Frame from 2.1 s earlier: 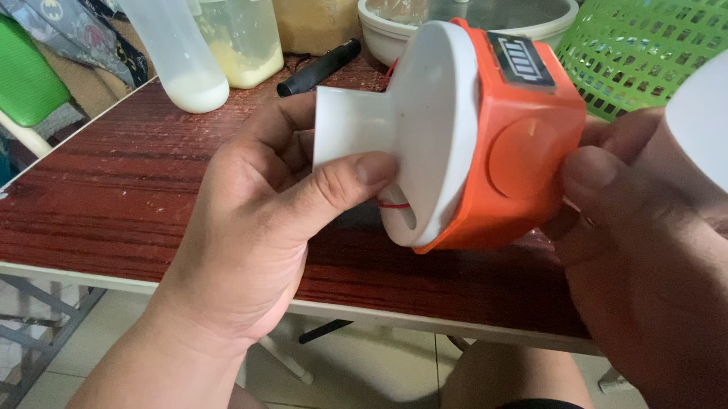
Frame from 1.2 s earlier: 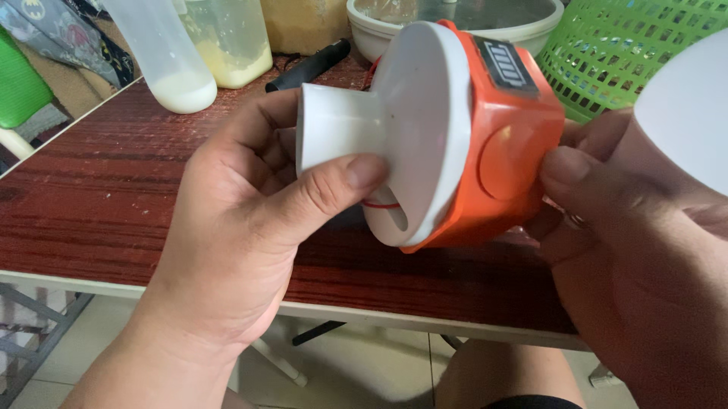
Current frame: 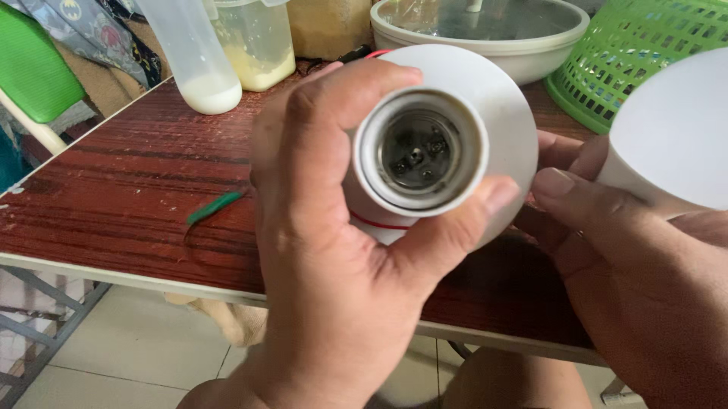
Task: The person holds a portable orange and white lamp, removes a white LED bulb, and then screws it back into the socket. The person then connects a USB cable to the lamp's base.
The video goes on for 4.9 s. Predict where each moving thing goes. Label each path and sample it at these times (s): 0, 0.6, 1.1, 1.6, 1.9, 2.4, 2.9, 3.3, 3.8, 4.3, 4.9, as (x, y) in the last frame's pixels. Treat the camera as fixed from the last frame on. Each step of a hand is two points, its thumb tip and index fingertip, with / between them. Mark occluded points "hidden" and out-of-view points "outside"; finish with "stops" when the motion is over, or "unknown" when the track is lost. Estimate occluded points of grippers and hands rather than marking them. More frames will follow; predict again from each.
orange and white portable lamp: (444, 145) (472, 156) (476, 160) (464, 152) (461, 153) (452, 156) (448, 159) (446, 160) (446, 157) (452, 153) (445, 157)
white LED bulb: (669, 142) (666, 142) (670, 143) (672, 137) (678, 134) (687, 130) (684, 126) (681, 130) (689, 131) (696, 129) (694, 135)
left hand: (496, 190)/(401, 105) (509, 232)/(479, 142) (489, 239)/(444, 90) (496, 233)/(432, 68) (504, 221)/(454, 75) (486, 217)/(453, 95) (472, 223)/(462, 98) (471, 224)/(461, 100) (483, 221)/(426, 83) (483, 251)/(398, 84) (467, 254)/(388, 83)
right hand: (560, 182)/(555, 180) (554, 185)/(526, 146) (527, 189)/(516, 153) (526, 222)/(529, 175) (536, 220)/(539, 176) (539, 210)/(546, 170) (544, 213)/(535, 158) (539, 208)/(532, 156) (535, 187)/(529, 146) (604, 158)/(589, 142) (598, 166)/(559, 148)

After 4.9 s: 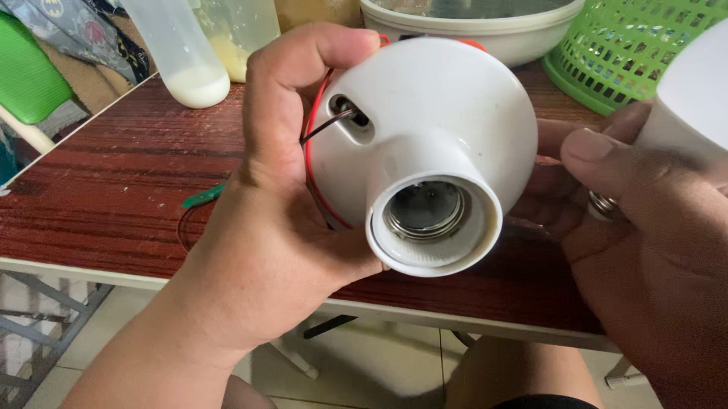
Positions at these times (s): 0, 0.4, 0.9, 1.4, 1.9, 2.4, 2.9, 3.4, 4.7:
orange and white portable lamp: (423, 142) (422, 144) (423, 145) (426, 141) (440, 137) (447, 142) (447, 143) (441, 141) (418, 137)
left hand: (453, 244)/(356, 65) (452, 245)/(357, 56) (461, 246)/(354, 67) (472, 234)/(362, 62) (486, 225)/(381, 66) (499, 219)/(395, 67) (494, 219)/(389, 74) (489, 221)/(384, 74) (453, 237)/(358, 49)
right hand: (588, 146)/(547, 130) (581, 144)/(561, 139) (582, 146)/(557, 152) (585, 146)/(548, 129) (582, 143)/(539, 137) (585, 144)/(535, 142) (578, 144)/(521, 142) (520, 175)/(529, 143) (577, 153)/(565, 146)

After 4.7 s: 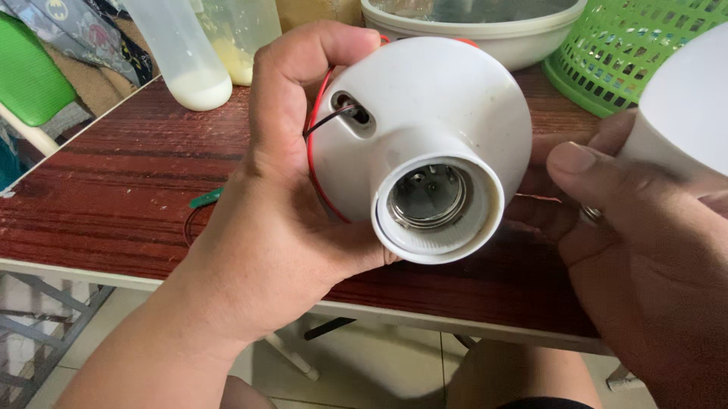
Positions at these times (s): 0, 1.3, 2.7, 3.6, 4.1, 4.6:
orange and white portable lamp: (421, 139) (455, 150) (449, 159) (429, 147) (425, 150) (428, 143)
white LED bulb: (680, 116) (675, 115) (676, 118) (674, 124) (684, 132) (690, 134)
left hand: (455, 238)/(362, 52) (501, 218)/(411, 75) (474, 241)/(415, 56) (441, 200)/(395, 55) (497, 236)/(331, 35) (484, 280)/(359, 16)
right hand: (578, 156)/(566, 149) (523, 181)/(523, 164) (518, 215)/(531, 165) (564, 170)/(570, 166) (580, 163)/(589, 158) (581, 171)/(600, 147)

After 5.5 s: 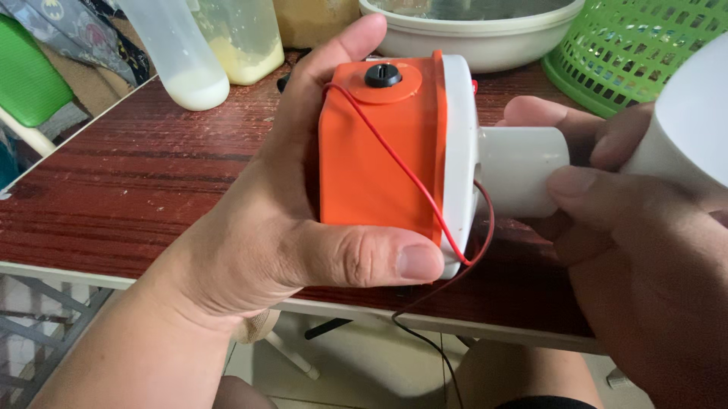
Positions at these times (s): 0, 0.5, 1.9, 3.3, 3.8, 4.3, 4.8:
orange and white portable lamp: (427, 157) (426, 156) (447, 154) (462, 160) (465, 161) (462, 163) (454, 166)
white LED bulb: (687, 131) (683, 129) (706, 128) (689, 129) (683, 122) (689, 127) (693, 123)
left hand: (446, 264)/(368, 28) (444, 269)/(375, 36) (473, 243)/(455, 81) (450, 280)/(363, 29) (449, 294)/(366, 53) (440, 310)/(357, 66) unknown
right hand: (576, 188)/(590, 149) (575, 187)/(588, 153) (574, 170)/(601, 143) (581, 169)/(557, 126) (584, 161)/(600, 130) (577, 164)/(593, 125) (578, 182)/(601, 145)

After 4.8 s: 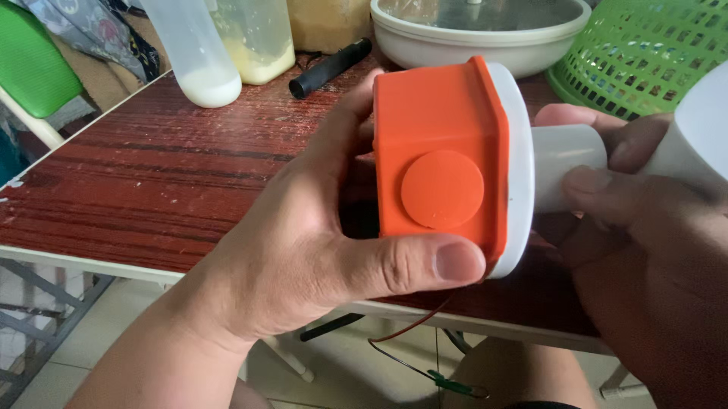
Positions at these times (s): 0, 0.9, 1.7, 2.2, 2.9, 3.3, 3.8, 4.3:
orange and white portable lamp: (472, 168) (488, 185) (494, 176) (488, 175) (487, 177) (468, 169) (466, 167) (453, 165)
white LED bulb: (696, 136) (705, 132) (697, 122) (696, 121) (699, 125) (722, 147) (724, 173) outside
left hand: (427, 258)/(429, 78) (510, 349)/(420, 59) (451, 334)/(398, 79) (476, 330)/(401, 79) (467, 328)/(395, 86) (442, 315)/(378, 94) (456, 305)/(385, 61) (492, 290)/(343, 20)
right hand: (586, 188)/(609, 154) (605, 149)/(551, 132) (606, 139)/(549, 120) (612, 138)/(539, 129) (609, 144)/(554, 136) (631, 151)/(625, 158) (627, 165)/(608, 120) (618, 118)/(618, 120)

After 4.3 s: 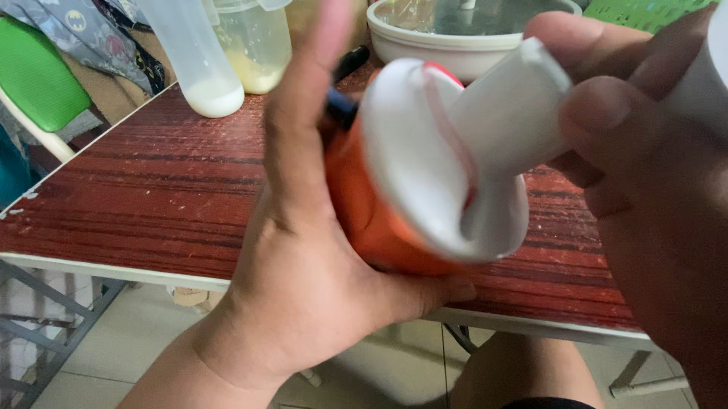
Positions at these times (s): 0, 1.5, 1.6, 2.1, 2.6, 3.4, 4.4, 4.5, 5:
orange and white portable lamp: (438, 159) (435, 188) (434, 187) (432, 186) (427, 179) (462, 139) (478, 155) (478, 158) (484, 173)
white LED bulb: (705, 77) (605, 12) outside outside (634, 41) (620, 66) (648, 63) stops
left hand: (479, 278)/(328, 27) (467, 299)/(356, 116) (467, 300)/(347, 114) (467, 295)/(346, 112) (478, 165)/(413, 110) (418, 115)/(392, 57) (538, 250)/(475, 132) (538, 249)/(463, 124) (547, 258)/(497, 139)
right hand: (590, 111)/(591, 114) outside/(566, 15) outside/(562, 8) outside/(572, 14) (603, 51)/(580, 60) (571, 78)/(509, 77) (573, 84)/(511, 84) (574, 87)/(512, 82) (567, 86)/(500, 85)

